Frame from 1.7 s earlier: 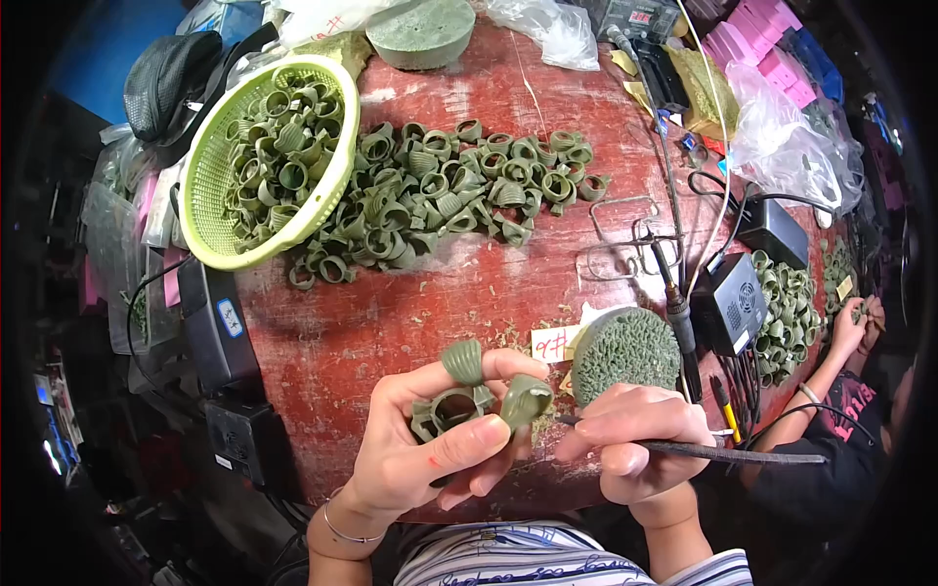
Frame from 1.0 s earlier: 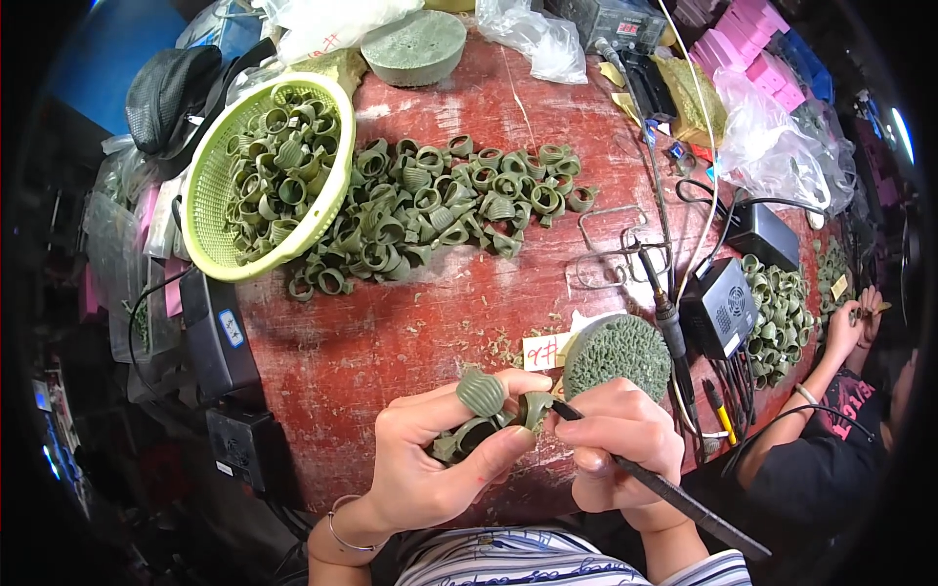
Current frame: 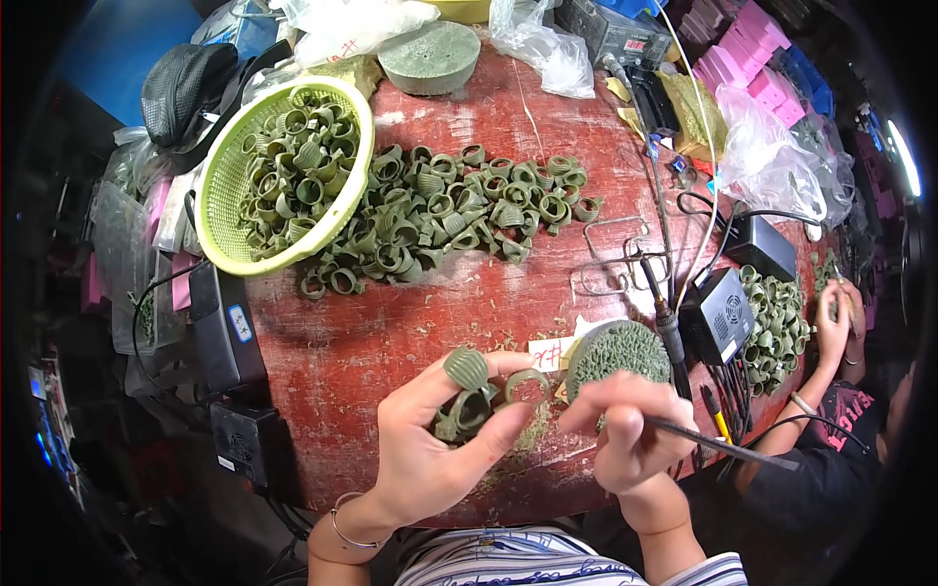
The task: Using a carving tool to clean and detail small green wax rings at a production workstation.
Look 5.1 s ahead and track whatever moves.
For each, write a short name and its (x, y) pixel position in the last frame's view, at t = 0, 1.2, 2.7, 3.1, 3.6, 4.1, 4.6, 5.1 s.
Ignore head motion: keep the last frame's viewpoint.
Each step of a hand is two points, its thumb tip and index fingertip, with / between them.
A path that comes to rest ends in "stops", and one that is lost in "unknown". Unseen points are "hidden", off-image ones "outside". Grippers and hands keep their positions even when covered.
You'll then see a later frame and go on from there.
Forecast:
flat dark metal carving tool: (686, 434) (560, 421) (622, 477) (635, 475) (657, 453) (657, 477) (692, 449) (669, 400)
bunch of green wax rings: (465, 401) (456, 365) (453, 412) (446, 411) (447, 411) (462, 411) (456, 403) (452, 385)
green wax ring: hidden (513, 361) (530, 388) (525, 386) (526, 390) (537, 397) (532, 385) (519, 369)
left hand: (524, 413)/(517, 357) (509, 369)/(520, 352) (516, 419)/(520, 352) (513, 411)/(507, 350) (512, 414)/(512, 362) (526, 426)/(539, 369) (529, 414)/(519, 349) (512, 395)/(510, 346)
right hand: (603, 414)/(587, 389) (549, 375)/(532, 333) (538, 458)/(546, 421) (542, 473)/(546, 427) (570, 440)/(570, 417) (567, 433)/(573, 411) (589, 433)/(592, 412) (584, 352)/(582, 329)

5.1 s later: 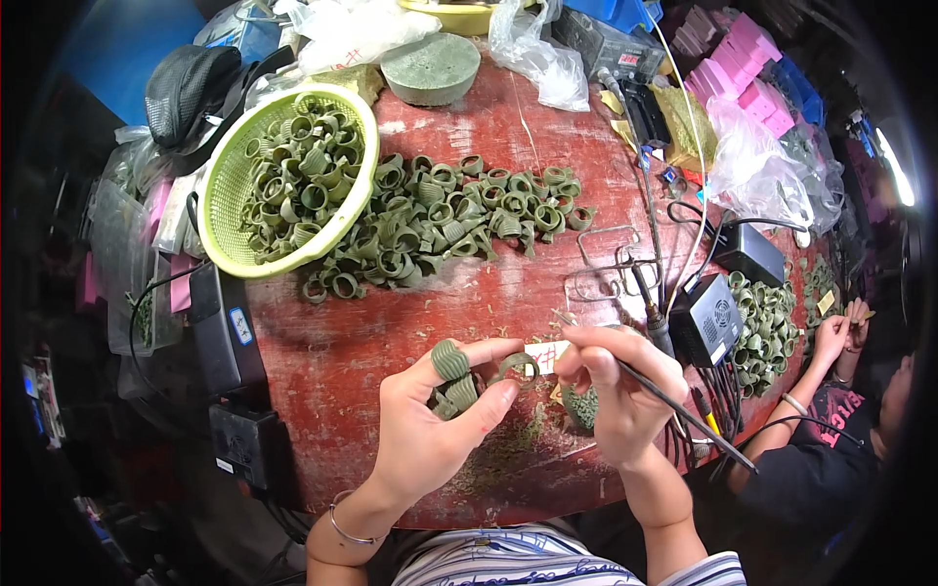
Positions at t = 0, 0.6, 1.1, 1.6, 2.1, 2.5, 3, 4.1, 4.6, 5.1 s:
flat dark metal carving tool: (663, 397) (521, 301) (525, 320) (614, 403) (654, 430) (651, 417) (656, 429) (626, 499) (582, 372) (528, 339)
bunch of green wax rings: (453, 385) (423, 369) (437, 362) (457, 371) (446, 404) (441, 400) (444, 396) (453, 401) (439, 357) (437, 372)
green wax ring: (517, 369) (455, 346) hidden hidden hidden hidden hidden hidden hidden hidden
green wax ring: hidden hidden hidden (525, 352) (517, 375) (515, 379) (513, 383) (515, 384) (482, 344) hidden
left hand: (511, 394)/(509, 348) (441, 335)/(463, 319) (428, 301)/(454, 332) (525, 376)/(509, 322) (516, 398)/(510, 336) (514, 412)/(505, 354) (509, 412)/(512, 350) (510, 417)/(514, 351) (489, 371)/(485, 332) (455, 329)/(466, 336)
right hand: (580, 352)/(578, 330) (522, 244)/(528, 237) (515, 275)/(522, 265) (537, 351)/(549, 344) (555, 434)/(553, 392) (560, 411)/(564, 382) (561, 420)/(570, 396) (541, 457)/(539, 441) (553, 321)/(552, 299) (535, 313)/(540, 296)

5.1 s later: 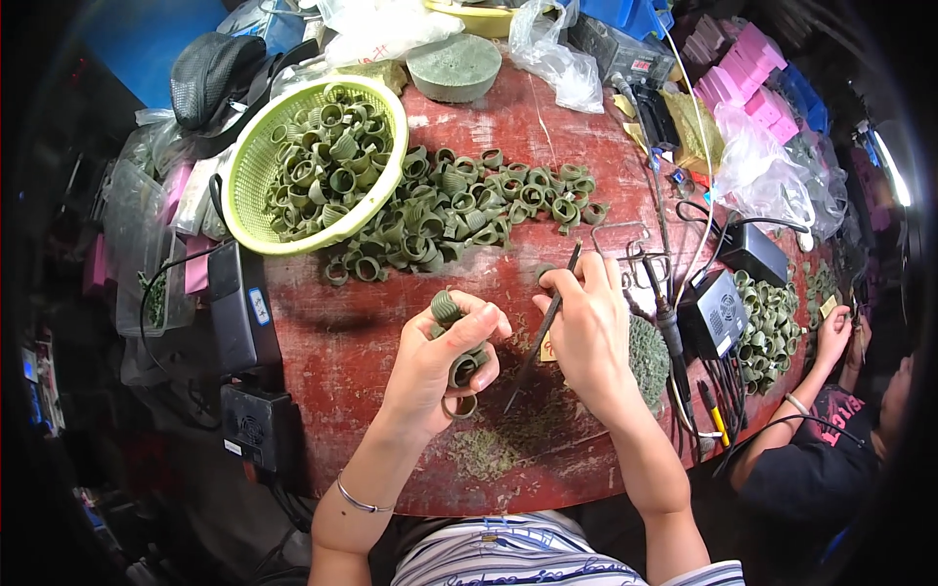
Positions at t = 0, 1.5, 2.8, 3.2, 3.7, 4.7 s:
flat dark metal carving tool: (544, 328) (667, 384) (697, 369) (696, 397) (689, 444) (552, 308)
bunch of green wax rings: (460, 352) (478, 381) (490, 367) (490, 377) (489, 381) (454, 348)
green wax ring: (545, 275) (531, 359) (552, 375) (558, 376) (556, 373) (463, 298)
left hand: (480, 310)/(490, 318) (537, 394)/(539, 326) (539, 396)/(549, 369) (553, 404)/(551, 364) (547, 404)/(551, 348) (470, 309)/(490, 318)
right hand: (551, 303)/(557, 286) (573, 400)/(575, 372) (649, 378)/(632, 377) (625, 394)/(621, 393) (583, 431)/(593, 406) (555, 268)/(570, 260)

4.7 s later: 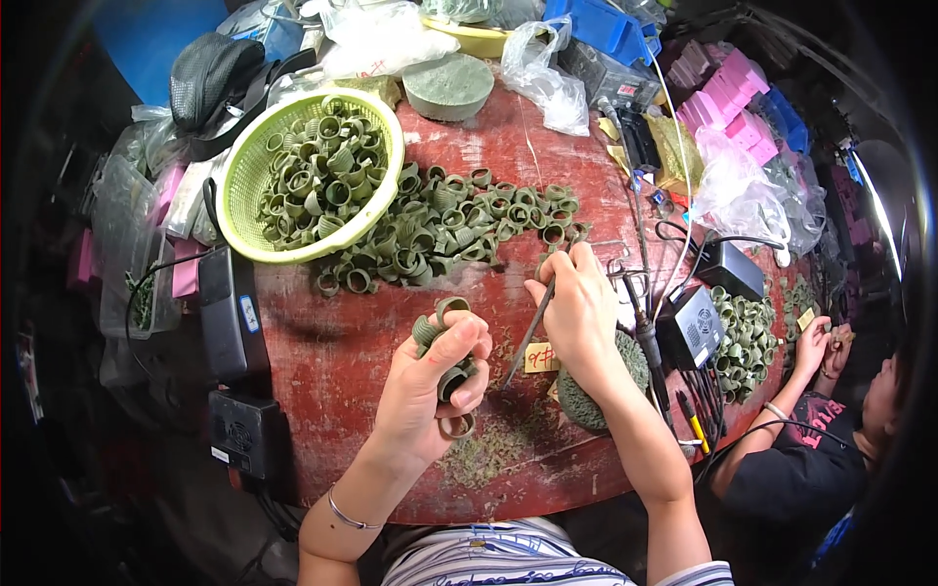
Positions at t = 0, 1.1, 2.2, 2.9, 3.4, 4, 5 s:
flat dark metal carving tool: (533, 322) (662, 420) (651, 411) (663, 415) (663, 399) (523, 306) (640, 405)
bunch of green wax rings: (444, 359) (465, 366) (466, 375) (467, 375) (464, 377) (458, 352) (452, 355)
green wax ring: (548, 261) (530, 358) (531, 372) (533, 369) (525, 367) hidden hidden
green wax ring: (553, 234) (553, 234) (553, 234) (553, 234) (553, 234) (555, 238) (513, 338)
left hand: (460, 321)/(478, 330) (528, 390)/(526, 334) (525, 402)/(525, 355) (530, 398)/(523, 345) (528, 400)/(516, 337) (468, 327)/(497, 300) (508, 366)/(502, 326)
right hand: (537, 284)/(551, 277) (586, 412)/(593, 375) (571, 405)/(576, 381) (571, 409)/(584, 385) (601, 378)/(590, 357) (555, 272)/(558, 257) (565, 395)/(561, 365)

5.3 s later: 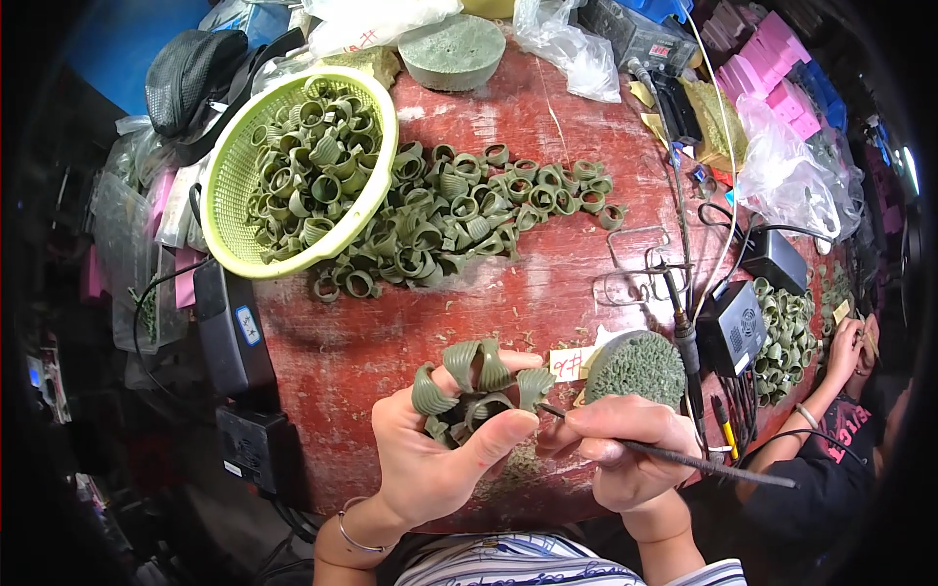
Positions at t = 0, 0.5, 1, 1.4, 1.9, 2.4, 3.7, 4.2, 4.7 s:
flat dark metal carving tool: (667, 454) (679, 458) (679, 485) (698, 500) (574, 269) (564, 283) (691, 477) (700, 467) (678, 463)
bunch of green wax rings: (462, 394) (464, 394) (489, 401) (489, 404) (470, 389) (415, 386) hidden hidden hidden
green wax ring: (533, 387) (536, 390) (559, 401) (560, 404) hidden hidden hidden hidden hidden
green wax ring: (611, 217) (611, 217) (611, 217) (611, 217) hidden hidden (528, 354) (530, 402) (534, 407)
left hand: (530, 417)/(516, 361) (533, 425)/(524, 372) (545, 428)/(541, 386) (553, 429)/(543, 381) (471, 381)/(515, 331) (427, 353)/(459, 342) (540, 425)/(546, 353) (539, 433)/(533, 376) (542, 438)/(544, 379)
right hand: (564, 446)/(568, 415) (603, 451)/(608, 423) (584, 443)/(593, 422) (603, 467)/(607, 445) (615, 230)/(614, 221) (601, 252)/(601, 243) (613, 429)/(626, 373) (624, 482)/(629, 430) (582, 461)/(593, 437)

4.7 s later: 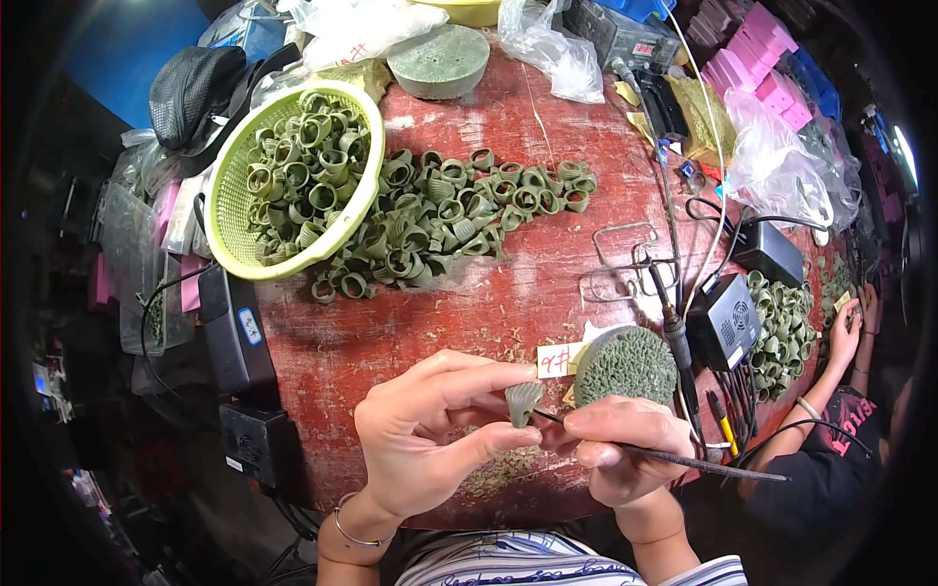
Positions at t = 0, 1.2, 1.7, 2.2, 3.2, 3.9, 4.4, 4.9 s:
flat dark metal carving tool: (660, 454) (667, 469) (667, 367) (661, 465) (650, 497) (696, 414) (675, 502) (676, 498)
green wax ring: (523, 401) (524, 404) (555, 431) (525, 398) (532, 412) (556, 437) (537, 411) (535, 403)
left hand: (524, 428)/(523, 369) (535, 440)/(516, 371) (552, 458)/(564, 413) (524, 433)/(521, 372) (533, 446)/(530, 387) (546, 450)/(551, 394) (537, 443)/(545, 392) (537, 430)/(533, 372)
right hand: (562, 451)/(572, 426) (591, 454)/(596, 430) (570, 384)/(560, 380) (556, 449)/(564, 425) (566, 451)/(572, 445) (581, 402)/(585, 388) (613, 493)/(593, 452) (590, 465)/(592, 443)

